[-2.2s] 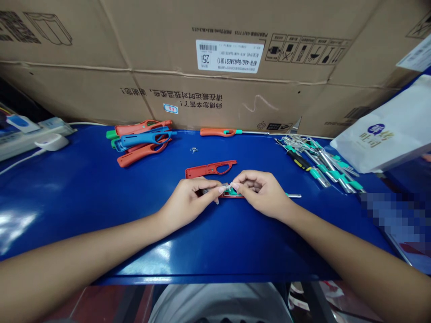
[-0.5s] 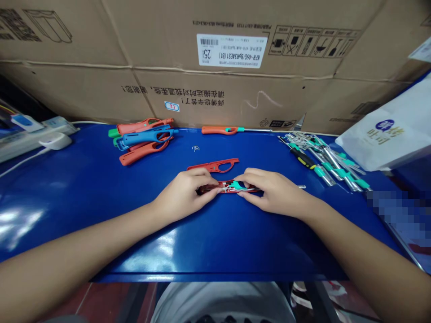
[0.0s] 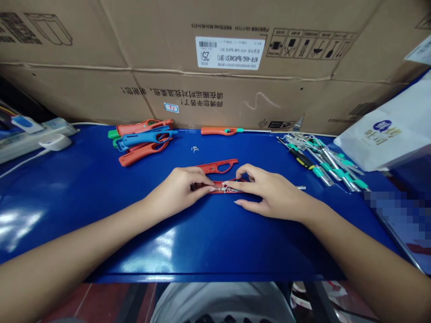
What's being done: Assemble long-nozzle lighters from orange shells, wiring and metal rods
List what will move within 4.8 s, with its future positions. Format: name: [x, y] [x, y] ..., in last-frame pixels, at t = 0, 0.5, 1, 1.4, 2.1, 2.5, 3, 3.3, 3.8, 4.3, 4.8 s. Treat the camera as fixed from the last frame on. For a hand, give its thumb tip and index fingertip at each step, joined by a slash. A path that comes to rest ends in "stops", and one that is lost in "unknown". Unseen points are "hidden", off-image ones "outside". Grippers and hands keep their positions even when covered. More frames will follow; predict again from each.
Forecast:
left hand: [215, 188]/[218, 188] [215, 192]/[219, 190] [218, 194]/[226, 186] [218, 198]/[233, 196] [218, 199]/[234, 196] [216, 200]/[234, 197] [216, 199]/[236, 198] [217, 199]/[237, 199] [217, 199]/[239, 196] [216, 199]/[236, 197] [216, 200]/[236, 198]
right hand: [239, 202]/[226, 187] [238, 206]/[226, 194] [244, 196]/[243, 191] [242, 194]/[241, 196] [245, 195]/[240, 199] [245, 195]/[241, 199] [246, 195]/[242, 200] [247, 195]/[242, 200] [247, 195]/[244, 202] [254, 194]/[251, 201] [253, 197]/[248, 203]

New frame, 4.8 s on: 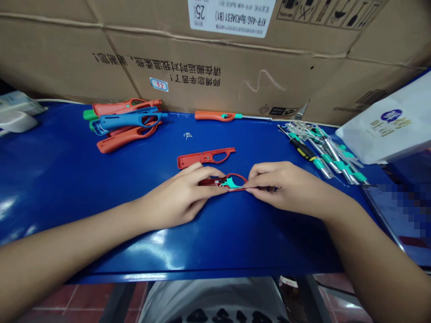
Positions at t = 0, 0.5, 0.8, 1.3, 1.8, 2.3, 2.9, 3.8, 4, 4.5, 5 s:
right hand: [251, 190]/[245, 196] [255, 187]/[248, 192] [252, 187]/[246, 189] [251, 191]/[246, 195] [249, 195]/[241, 195] [249, 199]/[239, 198] [247, 204]/[236, 197] [242, 207]/[235, 203] [242, 207]/[238, 205] stops

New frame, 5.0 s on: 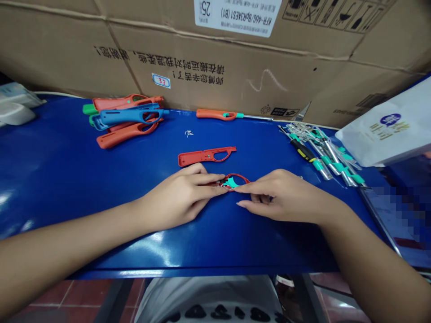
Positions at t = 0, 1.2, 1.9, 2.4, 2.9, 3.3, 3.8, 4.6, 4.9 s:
orange-red lighter body with wiring and metal nozzle: [230, 183] [231, 181] [231, 182] [233, 182] [232, 183] [238, 185] [239, 185] [238, 180] [238, 180]
orange-red lighter shell cover: [206, 156] [206, 156] [206, 156] [206, 156] [206, 156] [208, 155] [234, 159] [246, 140] [239, 158]
left hand: [213, 195]/[233, 190] [211, 190]/[231, 188] [212, 192]/[232, 190] [213, 191]/[230, 185] [206, 187]/[208, 184] [213, 189]/[214, 187] [213, 192]/[218, 186] [212, 185]/[217, 174] [209, 169]/[208, 148]
right hand: [242, 205]/[239, 203] [241, 205]/[243, 207] [236, 204]/[237, 209] [263, 162]/[256, 163] [263, 155]/[273, 165] [252, 163]/[231, 158] [253, 167]/[251, 167] [262, 150]/[256, 139] [256, 162]/[243, 151]

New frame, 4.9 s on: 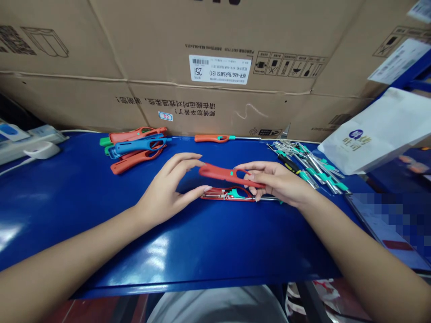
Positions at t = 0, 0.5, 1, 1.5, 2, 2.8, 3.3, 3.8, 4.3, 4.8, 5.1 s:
orange-red lighter body with wiring and metal nozzle: [232, 195] [231, 197] [229, 197] [229, 196] [229, 197] [226, 198] [224, 199] [225, 191] [224, 192] [223, 198] [223, 206]
orange-red lighter shell cover: [230, 176] [228, 187] [225, 191] [225, 192] [226, 192] [223, 194] [222, 196] [223, 189] [222, 190] [221, 196] [221, 205]
left hand: [206, 187]/[205, 170] [209, 196]/[215, 181] [209, 199]/[214, 188] [208, 199]/[214, 188] [208, 199]/[214, 189] [207, 204]/[212, 194] [213, 205]/[208, 201] [208, 198]/[204, 195] [211, 199]/[216, 193] [218, 204]/[225, 197] [217, 218]/[222, 207]
right hand: [245, 178]/[235, 169] [238, 196]/[232, 180] [236, 201]/[233, 190] [237, 201]/[233, 191] [238, 201]/[234, 190] [234, 202]/[230, 191] [230, 202]/[227, 199] [235, 196]/[236, 192] [236, 191]/[239, 192] [227, 206]/[224, 198] [226, 211]/[227, 210]

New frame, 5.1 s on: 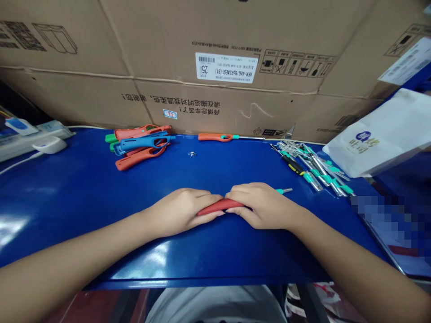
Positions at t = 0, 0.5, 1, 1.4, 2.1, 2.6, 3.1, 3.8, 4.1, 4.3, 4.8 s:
orange-red lighter body with wiring and metal nozzle: [226, 205] [223, 197] [225, 193] [226, 191] [225, 189] [216, 176] [215, 175] [215, 174] [217, 174] [217, 176] [222, 189]
orange-red lighter shell cover: [224, 204] [220, 196] [222, 192] [223, 191] [223, 188] [213, 175] [212, 173] [212, 173] [214, 174] [214, 175] [219, 188]
left hand: [219, 217]/[224, 206] [214, 208]/[221, 199] [211, 203]/[220, 195] [212, 201]/[212, 197] [210, 197]/[214, 190] [202, 184]/[204, 176] [200, 181]/[203, 171] [201, 182]/[203, 173] [201, 183]/[204, 176] [202, 184]/[204, 178] [214, 200]/[214, 199]
right hand: [228, 210]/[229, 210] [231, 201]/[228, 200] [239, 200]/[241, 199] [240, 195]/[240, 195] [242, 191]/[244, 193] [254, 176]/[251, 164] [259, 175]/[257, 175] [261, 172]/[260, 172] [264, 172]/[263, 171] [260, 174]/[257, 173] [243, 190]/[240, 190]

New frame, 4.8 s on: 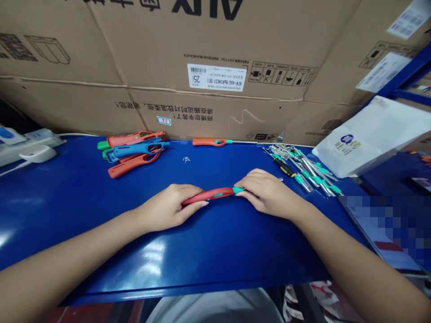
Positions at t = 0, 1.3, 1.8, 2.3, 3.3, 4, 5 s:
orange-red lighter body with wiring and metal nozzle: [216, 194] [217, 193] [218, 184] [220, 191] stops
orange-red lighter shell cover: [213, 193] [215, 192] [216, 182] [217, 189] stops
black and yellow screwdriver: [284, 166] [284, 166] [284, 166] [284, 166] [283, 159] [283, 159] [256, 158]
left hand: [208, 204]/[208, 203] [206, 203]/[206, 194] [201, 191]/[200, 177] [202, 198]/[201, 188] [199, 195]/[202, 186] [198, 196]/[201, 187] [180, 163]/[185, 160]
right hand: [237, 194]/[234, 193] [239, 192]/[236, 190] [244, 186]/[244, 183] [246, 190]/[245, 188] [280, 166]/[283, 163] [280, 163]/[280, 161] [268, 147]/[267, 145]

